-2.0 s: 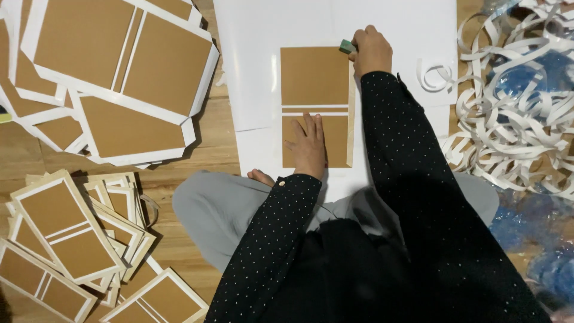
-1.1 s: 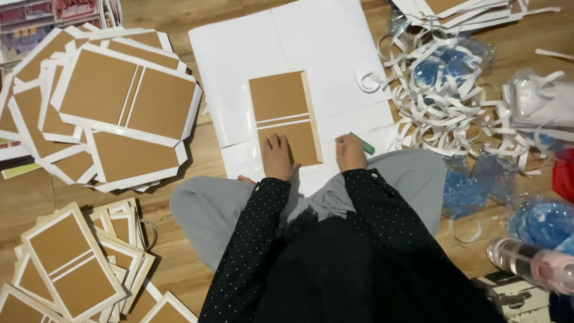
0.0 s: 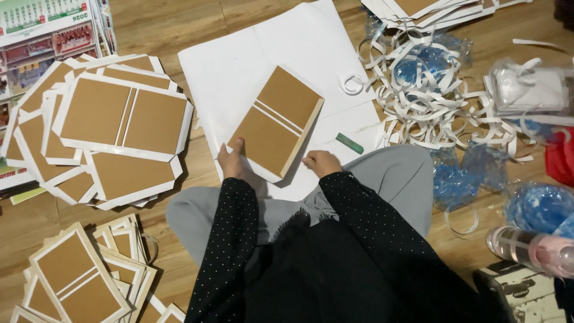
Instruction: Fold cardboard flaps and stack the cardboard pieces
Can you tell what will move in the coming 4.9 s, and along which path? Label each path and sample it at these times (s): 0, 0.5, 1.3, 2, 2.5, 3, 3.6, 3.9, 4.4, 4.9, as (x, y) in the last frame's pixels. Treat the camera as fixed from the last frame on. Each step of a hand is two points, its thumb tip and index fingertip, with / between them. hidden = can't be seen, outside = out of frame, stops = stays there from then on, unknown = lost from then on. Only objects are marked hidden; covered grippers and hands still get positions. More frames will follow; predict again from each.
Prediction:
brown cardboard panel with white flaps: (276, 121) (291, 126) (297, 129) (301, 141) (299, 158) (299, 163) (299, 160) (298, 157) (291, 156) (290, 156)
left hand: (243, 134)/(223, 140) (255, 140)/(248, 132) (264, 145)/(258, 131) (260, 145)/(260, 135) (255, 154)/(252, 147) (272, 154)/(269, 136) (276, 151)/(283, 136) (278, 153)/(286, 134) (274, 149)/(272, 135) (249, 163)/(237, 145)
right hand: (306, 162)/(308, 166) (303, 135)/(303, 133) (250, 139)/(258, 135) (422, 69)/(424, 59) (388, 110)/(381, 102) (308, 147)/(299, 128) (309, 142)/(302, 132) (304, 136)/(300, 132) (306, 141)/(303, 124) (320, 138)/(320, 121)

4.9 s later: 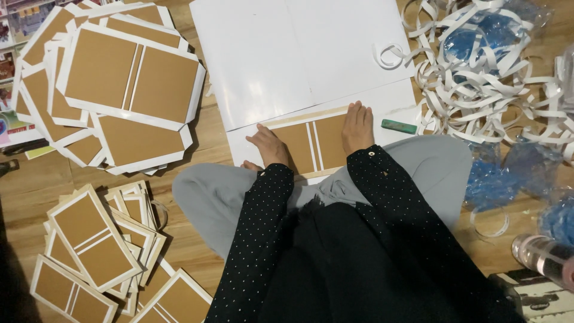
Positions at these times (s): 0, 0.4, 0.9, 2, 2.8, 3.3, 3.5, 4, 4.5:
brown cardboard panel with white flaps: (314, 144) (314, 142) (316, 145) (333, 113) (305, 82) (308, 91) (309, 90) (306, 80) (309, 86)
small green rectangular block: (399, 127) (399, 127) (385, 119) (382, 86) (333, 99) (323, 22) (324, 27) (347, 123) (390, 123)
left hand: (269, 149)/(258, 128) (267, 148)/(258, 130) (340, 172)/(315, 146) (331, 156)/(319, 121) (314, 128)/(305, 93) (319, 134)/(309, 98) (319, 133)/(308, 96) (313, 124)/(304, 91) (304, 124)/(286, 114)
right hand: (349, 125)/(352, 106) (375, 117)/(373, 102) (389, 125)/(392, 114) (372, 98)/(379, 89) (340, 112)/(342, 107) (338, 38)/(336, 36) (336, 43)/(336, 39) (357, 133)/(356, 126) (352, 117)/(356, 114)

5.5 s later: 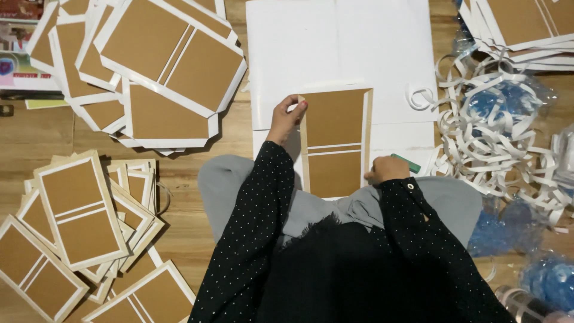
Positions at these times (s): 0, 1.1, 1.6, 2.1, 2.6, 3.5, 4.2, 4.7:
short white tape backing strip: hidden hidden hidden (347, 76) (440, 118) hidden hidden hidden
left hand: (306, 103)/(301, 94) (311, 106)/(307, 94) (312, 107)/(309, 95) (312, 106)/(309, 93) (313, 108)/(311, 99) (309, 111)/(321, 99) (316, 113)/(328, 103) (320, 113)/(332, 99)
right hand: (366, 173)/(373, 171) (319, 87)/(320, 94) (318, 91)/(320, 94) (363, 68)/(362, 67) (448, 122)/(445, 115) (349, 114)/(346, 101) (355, 116)/(345, 102) (346, 115)/(341, 102)

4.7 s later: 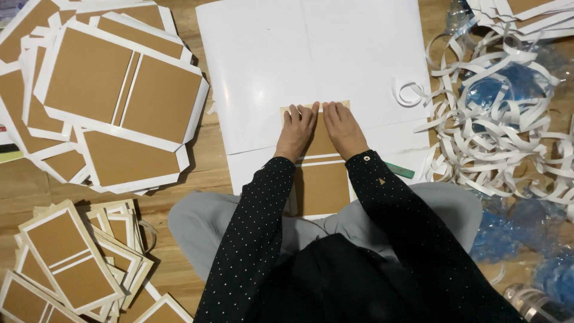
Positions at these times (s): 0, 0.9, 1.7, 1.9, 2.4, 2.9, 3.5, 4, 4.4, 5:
brown cardboard panel with white flaps: (320, 160) (316, 154) (323, 163) (317, 170) (313, 95) (313, 158) (310, 171) (311, 170) (310, 168) (325, 173)
left hand: (304, 120)/(315, 104) (289, 129)/(289, 107) (310, 123)/(308, 110) (307, 121)/(302, 116) (277, 153)/(268, 133) (262, 136)/(249, 123) (274, 126)/(269, 113) (276, 129)/(273, 117) (271, 130)/(270, 117) (286, 126)/(289, 110)
right hand: (332, 120)/(325, 107) (317, 124)/(319, 103) (359, 143)/(351, 119) (360, 167)/(355, 146) (364, 149)/(354, 142) (336, 153)/(336, 139) (287, 127)/(285, 122) (278, 114)/(277, 120) (443, 78)/(443, 71) (332, 126)/(334, 106)

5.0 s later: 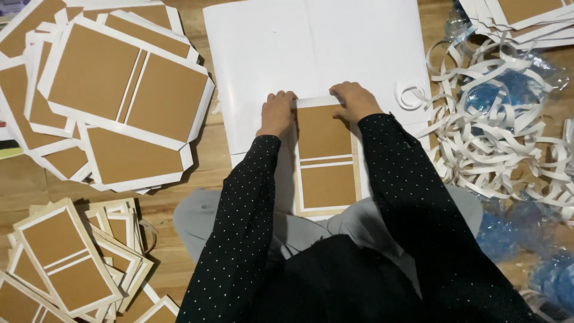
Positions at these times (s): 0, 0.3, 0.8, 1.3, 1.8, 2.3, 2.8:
brown cardboard panel with white flaps: (327, 161) (324, 160) (324, 153) (323, 151) (320, 146) (318, 149) (321, 145)
small green rectangular block: (396, 160) (396, 160) (396, 160) (396, 160) (396, 160) (396, 160) (383, 148)
left hand: (290, 115)/(293, 100) (290, 117)/(298, 101) (300, 115)/(305, 96) (299, 118)/(311, 98) (299, 118)/(299, 100) (301, 120)/(305, 98) (316, 146)/(287, 119)
right hand: (335, 115)/(337, 96) (330, 115)/(329, 99) (330, 110)/(328, 98) (330, 105)/(325, 98) (337, 116)/(334, 95) (330, 115)/(327, 96) (383, 156)/(387, 142)

